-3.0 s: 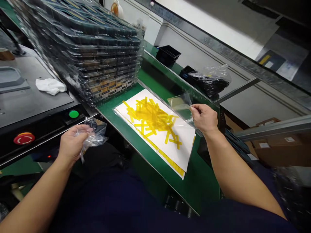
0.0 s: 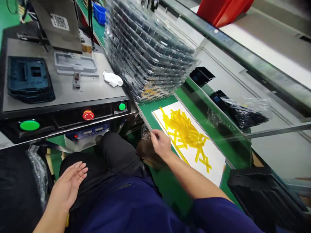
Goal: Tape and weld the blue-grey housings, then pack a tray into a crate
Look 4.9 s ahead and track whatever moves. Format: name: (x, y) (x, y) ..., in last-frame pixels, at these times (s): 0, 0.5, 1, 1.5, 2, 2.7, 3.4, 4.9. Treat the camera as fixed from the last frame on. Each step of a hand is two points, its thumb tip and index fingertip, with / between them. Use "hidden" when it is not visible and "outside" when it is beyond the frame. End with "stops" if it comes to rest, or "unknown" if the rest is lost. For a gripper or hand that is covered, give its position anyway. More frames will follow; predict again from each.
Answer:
blue-grey housing: (28, 75) (28, 75) (28, 75) (28, 75) (31, 71) (31, 127) (94, 157) (101, 154)
yellow strip: hidden hidden hidden hidden (119, 133) (118, 128) (114, 136) (111, 145)
right hand: (152, 133)/(150, 132) (169, 125)/(168, 125) (170, 125)/(167, 127) (171, 125)/(166, 124) (128, 132)/(124, 134) (123, 132)/(119, 131) (120, 141)/(114, 137) (118, 144)/(117, 140)

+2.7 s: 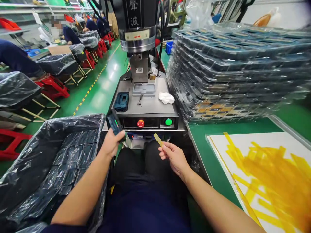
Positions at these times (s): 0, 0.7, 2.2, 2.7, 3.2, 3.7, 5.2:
blue-grey housing: (115, 124) (136, 156) (141, 156) (150, 161) (149, 158) stops
yellow strip: (159, 140) (153, 146) (149, 153) (148, 152) (144, 154) (144, 155) (144, 157)
left hand: (126, 131)/(122, 126) (138, 160)/(135, 152) (145, 152)/(140, 151) (143, 151)/(151, 154) (144, 151)/(148, 153) stops
right hand: (161, 145)/(160, 143) (156, 152)/(154, 147) (155, 154)/(156, 151) (156, 164)/(150, 161) (150, 168)/(143, 169) (151, 164)/(146, 162) (149, 164)/(148, 163)

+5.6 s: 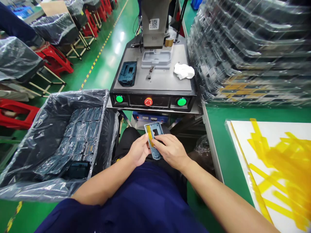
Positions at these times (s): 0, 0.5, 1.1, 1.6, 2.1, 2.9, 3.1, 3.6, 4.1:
blue-grey housing: (155, 138) (154, 139) (160, 103) (162, 61) (161, 60) (155, 59) stops
yellow strip: (150, 137) (150, 137) (154, 105) (157, 64) (157, 63) (152, 62) stops
left hand: (150, 133)/(154, 133) (150, 134)/(154, 133) (138, 124)/(143, 125) (123, 123)/(126, 124) (124, 122)/(126, 123) (127, 120)/(128, 121) (127, 114)/(125, 110) (132, 114)/(129, 105) (130, 115)/(128, 108)
right hand: (156, 143)/(152, 141) (157, 145)/(153, 137) (166, 118)/(170, 101) (167, 66)/(169, 56) (167, 63)/(166, 61) (154, 64)/(156, 64) (158, 73)/(159, 72) (175, 101)/(174, 107) (171, 95)/(175, 105)

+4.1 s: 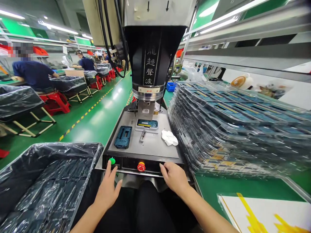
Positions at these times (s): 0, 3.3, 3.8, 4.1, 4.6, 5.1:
blue-grey housing: (147, 124) hidden (143, 181) (142, 194) (146, 200) (148, 203)
yellow strip: (144, 126) hidden (139, 174) (139, 186) (146, 192) (148, 196)
left hand: (118, 178)/(117, 167) (97, 182)/(92, 176) (123, 171)/(122, 163) (133, 174)/(132, 167) (141, 187)/(136, 182) (143, 181)/(137, 180)

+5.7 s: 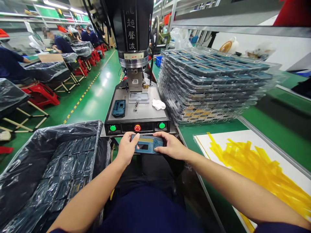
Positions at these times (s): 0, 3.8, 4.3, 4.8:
blue-grey housing: (119, 107) hidden (119, 101) (132, 139)
right hand: (155, 148)/(153, 136) (250, 149)/(250, 151) unknown

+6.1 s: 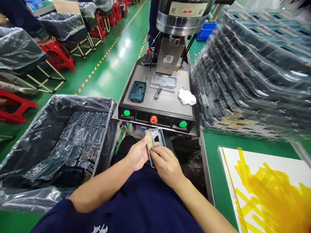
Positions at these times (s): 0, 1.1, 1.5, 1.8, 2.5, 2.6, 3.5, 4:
blue-grey housing: (156, 144) (171, 84) (166, 81) stops
yellow strip: (150, 140) (167, 85) (163, 82) (162, 83) (161, 82) (161, 82) hidden hidden
left hand: (147, 136)/(156, 137) (128, 128)/(131, 130) (121, 128)/(125, 130) (123, 126)/(126, 129) (134, 127)/(131, 117) (135, 129)/(132, 118) unknown
right hand: (155, 155)/(150, 152) (176, 92)/(179, 82) (173, 86)/(173, 82) (171, 86)/(170, 83) (176, 122)/(176, 125) (179, 124)/(179, 129) (179, 112)/(178, 114) (169, 87)/(173, 83)

